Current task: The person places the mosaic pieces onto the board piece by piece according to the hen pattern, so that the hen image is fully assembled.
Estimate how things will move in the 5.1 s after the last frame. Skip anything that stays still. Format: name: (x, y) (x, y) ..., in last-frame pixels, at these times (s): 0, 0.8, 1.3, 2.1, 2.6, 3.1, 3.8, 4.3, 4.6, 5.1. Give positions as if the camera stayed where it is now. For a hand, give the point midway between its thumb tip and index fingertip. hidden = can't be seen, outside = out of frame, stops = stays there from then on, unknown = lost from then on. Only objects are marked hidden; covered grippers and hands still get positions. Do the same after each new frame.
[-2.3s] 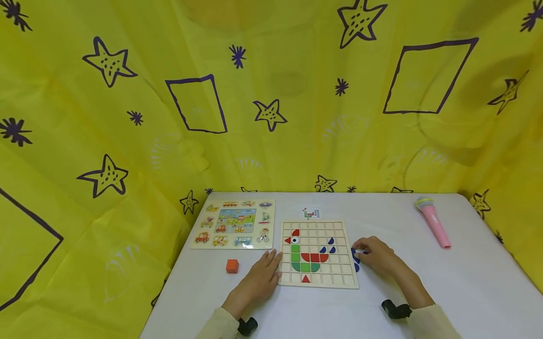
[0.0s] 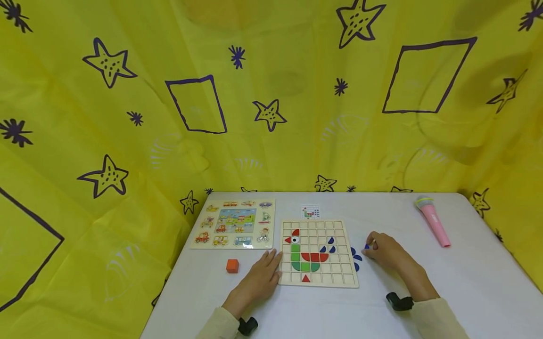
blue semicircle mosaic piece: (367, 247) (356, 247) (338, 254) (313, 261) (300, 262) (299, 261) (300, 260) (352, 235) (362, 239) (366, 238)
right hand: (371, 249) (360, 250) (340, 259) (338, 260) (324, 259) (301, 265) (303, 263) (358, 241) (368, 242) (370, 242)

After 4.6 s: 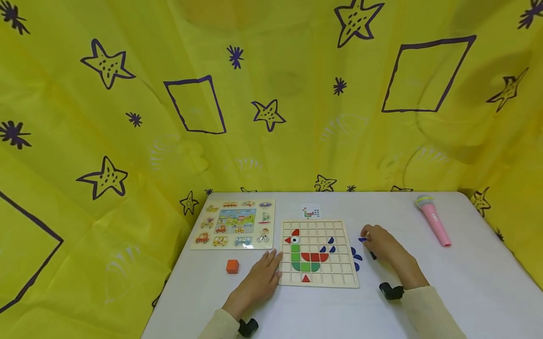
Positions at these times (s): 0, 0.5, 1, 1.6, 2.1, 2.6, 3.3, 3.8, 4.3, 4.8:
blue semicircle mosaic piece: (362, 239) (366, 238) (368, 238) (365, 240) (343, 251) (335, 257) stops
right hand: (368, 242) (370, 241) (372, 241) (369, 244) (346, 256) (337, 261) (339, 258) (365, 249) (379, 257) (384, 253)

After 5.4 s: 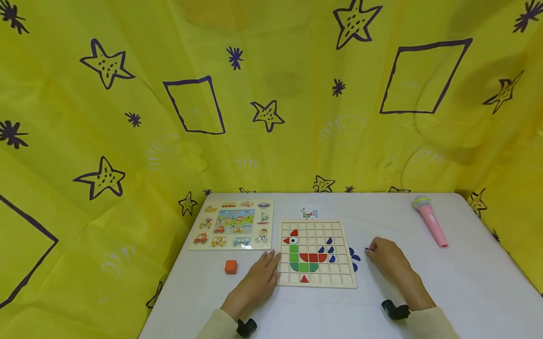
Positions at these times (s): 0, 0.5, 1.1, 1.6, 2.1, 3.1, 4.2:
blue semicircle mosaic piece: (368, 249) (346, 239) (339, 238) stops
right hand: (374, 253) (352, 245) (344, 242) (345, 244) (345, 244) (355, 242) (369, 254)

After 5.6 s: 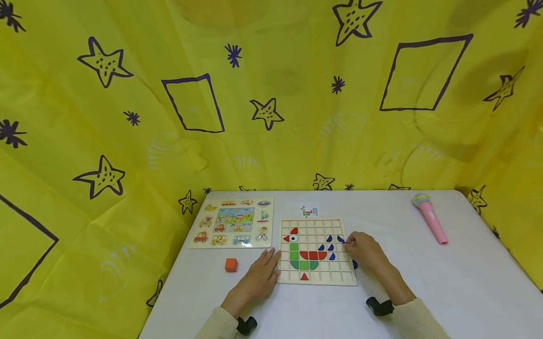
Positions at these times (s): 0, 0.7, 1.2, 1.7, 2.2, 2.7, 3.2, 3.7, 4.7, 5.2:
right hand: (351, 248) (346, 251) (349, 252) (361, 249) (357, 250) (367, 255) (364, 255) (364, 259) (346, 260) (348, 261)

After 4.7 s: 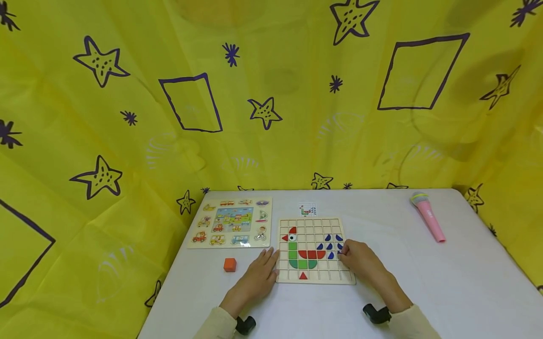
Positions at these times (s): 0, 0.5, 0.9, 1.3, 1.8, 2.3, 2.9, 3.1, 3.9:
blue semicircle mosaic piece: hidden hidden hidden hidden (354, 262) (357, 262) (358, 264) (357, 261) (341, 262)
right hand: (345, 259) (347, 260) (348, 260) (350, 259) (359, 264) (363, 266) (361, 268) (360, 266) (346, 268)

